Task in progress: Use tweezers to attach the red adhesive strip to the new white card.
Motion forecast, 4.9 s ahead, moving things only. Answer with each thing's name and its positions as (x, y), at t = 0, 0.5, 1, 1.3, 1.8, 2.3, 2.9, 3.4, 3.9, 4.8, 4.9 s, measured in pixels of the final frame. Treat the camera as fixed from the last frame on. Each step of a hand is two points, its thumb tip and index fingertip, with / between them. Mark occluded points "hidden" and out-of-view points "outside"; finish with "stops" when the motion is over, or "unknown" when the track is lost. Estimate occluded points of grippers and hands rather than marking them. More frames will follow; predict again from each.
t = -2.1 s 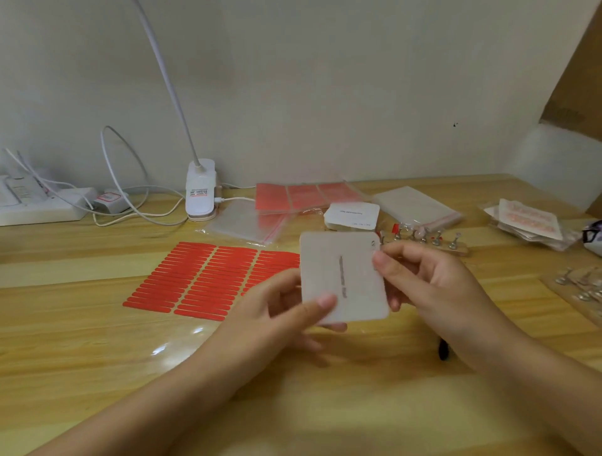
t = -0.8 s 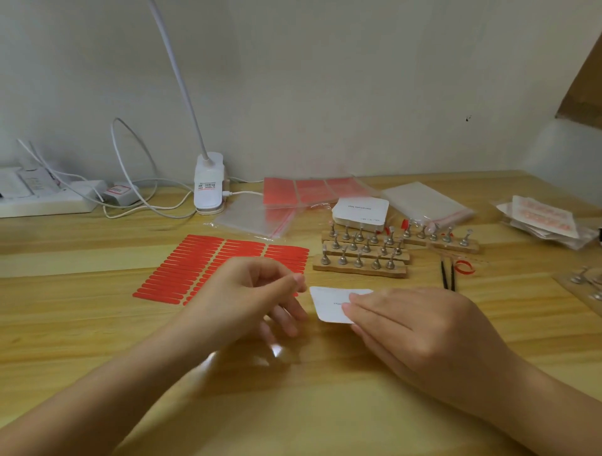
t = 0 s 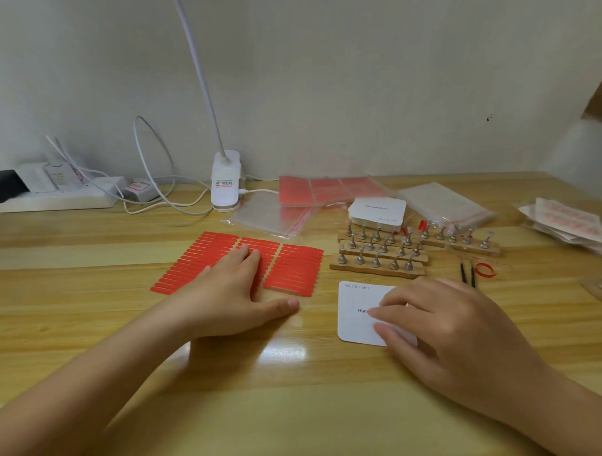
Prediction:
clear sheet of red adhesive strips: (241, 266) (280, 289) (339, 324) (361, 345) (375, 359) (379, 362) (377, 359) (380, 358) (390, 361) stops
right hand: (379, 323)/(373, 319) (395, 299)/(375, 286) (473, 213)/(420, 222) (395, 296)/(376, 274) (372, 283)/(359, 277) (365, 284)/(363, 288) (364, 284)/(367, 286) (377, 270)/(376, 273) (374, 285)/(367, 281) (376, 276)/(376, 283) (379, 275)/(375, 282)

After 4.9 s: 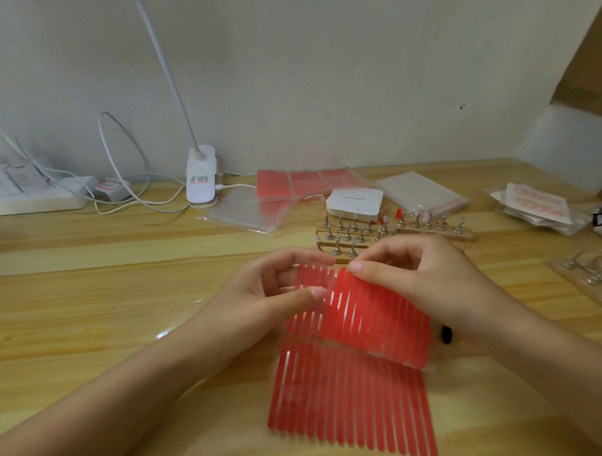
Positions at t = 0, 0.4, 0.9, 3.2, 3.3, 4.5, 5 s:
clear sheet of red adhesive strips: (351, 348) (339, 338) (335, 343) (330, 336) (331, 333) hidden hidden
black tweezers: (446, 333) (446, 333) (461, 284) hidden hidden (466, 253) (476, 255)
left hand: (329, 295)/(339, 266) (317, 285)/(326, 258) (318, 285)/(324, 261) (308, 277)/(315, 263) (303, 274)/(314, 262) unknown

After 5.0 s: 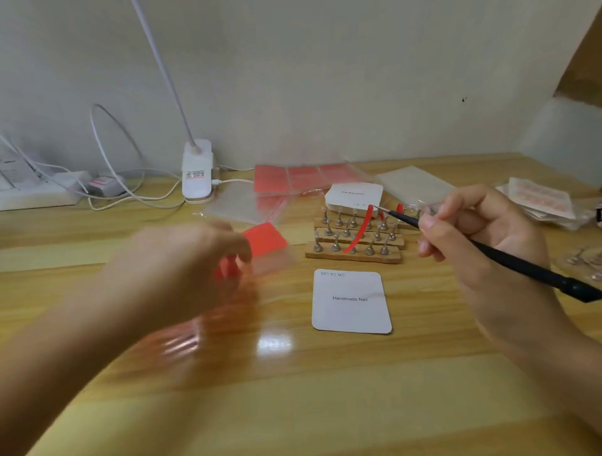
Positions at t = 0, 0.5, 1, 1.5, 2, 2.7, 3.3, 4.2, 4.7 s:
white Handmade Nail card: (351, 301) (351, 301) (352, 301) (351, 294) (353, 275) (353, 277) (354, 278) (350, 271) (349, 271)
clear sheet of red adhesive strips: hidden (245, 276) (199, 289) stops
black tweezers: (491, 253) (477, 261) (478, 262) (502, 251) (465, 274) (457, 285) (458, 285) (464, 291) (469, 287)
single red adhesive strip: (361, 231) (355, 241) (357, 240) (373, 217) (337, 240) (333, 245) (335, 246) stops
right hand: (414, 218)/(439, 224) (409, 229)/(427, 234) (402, 229)/(426, 234) (430, 212)/(453, 213) (398, 238)/(420, 243) (388, 244)/(410, 251) (390, 247)/(409, 253) (399, 253)/(414, 257) (399, 251)/(417, 255)

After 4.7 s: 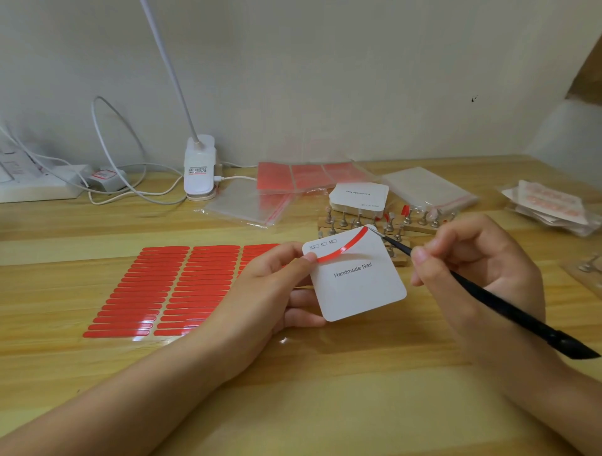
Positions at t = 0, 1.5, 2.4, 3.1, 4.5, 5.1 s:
black tweezers: (483, 294) (494, 275) (458, 286) (454, 286) (471, 294) (471, 294)
single red adhesive strip: (344, 248) (358, 233) (334, 241) (326, 243) (336, 251) (337, 250)
left hand: (319, 253)/(336, 253) (316, 256)/(331, 259) (309, 254)/(339, 255) (312, 253)/(340, 254) (304, 255)/(333, 254) (298, 254)/(327, 251)
right hand: (408, 254)/(427, 259) (423, 232)/(440, 235) (384, 243)/(400, 247) (379, 244)/(398, 248) (399, 252)/(416, 259) (399, 255)/(415, 259)

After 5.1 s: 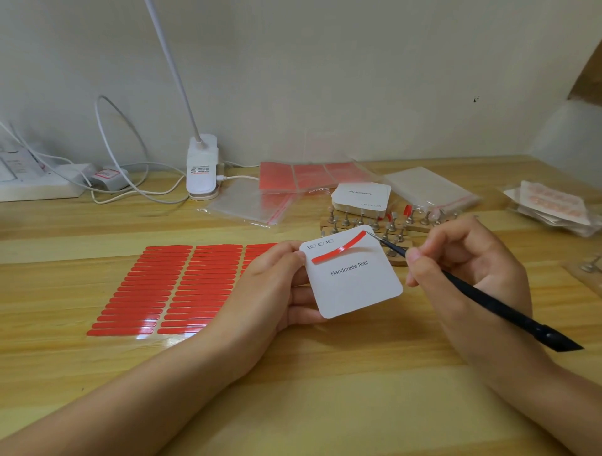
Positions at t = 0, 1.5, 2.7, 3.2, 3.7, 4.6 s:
white Handmade Nail card: (351, 271) (347, 270) (367, 292) (362, 308) (367, 300) (373, 302)
black tweezers: (475, 293) (469, 300) (448, 281) (436, 289) (449, 283) (437, 285)
single red adhesive strip: (340, 249) (338, 251) (356, 271) (359, 282) stops
left hand: (302, 253)/(330, 251) (299, 251)/(329, 247) (323, 259)/(351, 264) (368, 283)/(358, 275) (339, 283)/(355, 264) (336, 284)/(362, 264)
right hand: (403, 254)/(419, 258) (401, 264)/(413, 265) (373, 260)/(411, 261) (365, 277)/(391, 269) (381, 265)/(407, 265) (377, 271)/(394, 267)

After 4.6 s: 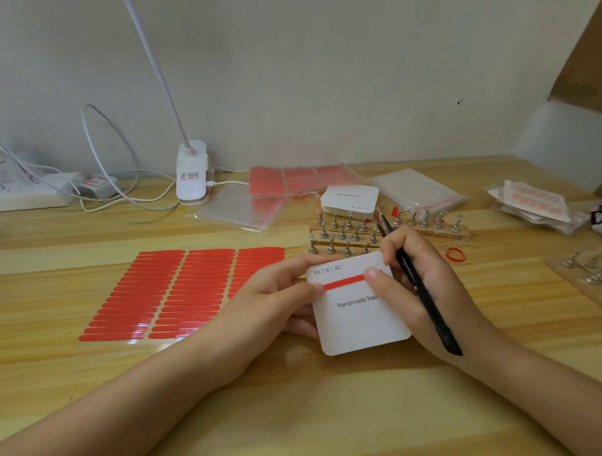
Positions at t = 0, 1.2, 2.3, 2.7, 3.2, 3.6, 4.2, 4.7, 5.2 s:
white Handmade Nail card: (359, 303) (357, 287) (351, 292) stops
black tweezers: (420, 285) (426, 277) (427, 324) (425, 330) (423, 339) (425, 338) (432, 319) (426, 329) (424, 334)
single red adhesive strip: (346, 281) (353, 265) (346, 271) stops
left hand: (324, 287)/(348, 266) (330, 281)/(343, 256) (323, 279)/(351, 291) (323, 277)/(351, 294) (322, 277)/(349, 293) (322, 279)/(349, 293) (324, 280)/(350, 287) stops
right hand: (362, 272)/(378, 269) (385, 260)/(385, 258) (344, 298)/(355, 285) (349, 291)/(369, 294) (347, 289)/(361, 299) (349, 290)/(363, 298) (352, 284)/(367, 288) (346, 290)/(361, 291) (345, 291)/(364, 297)

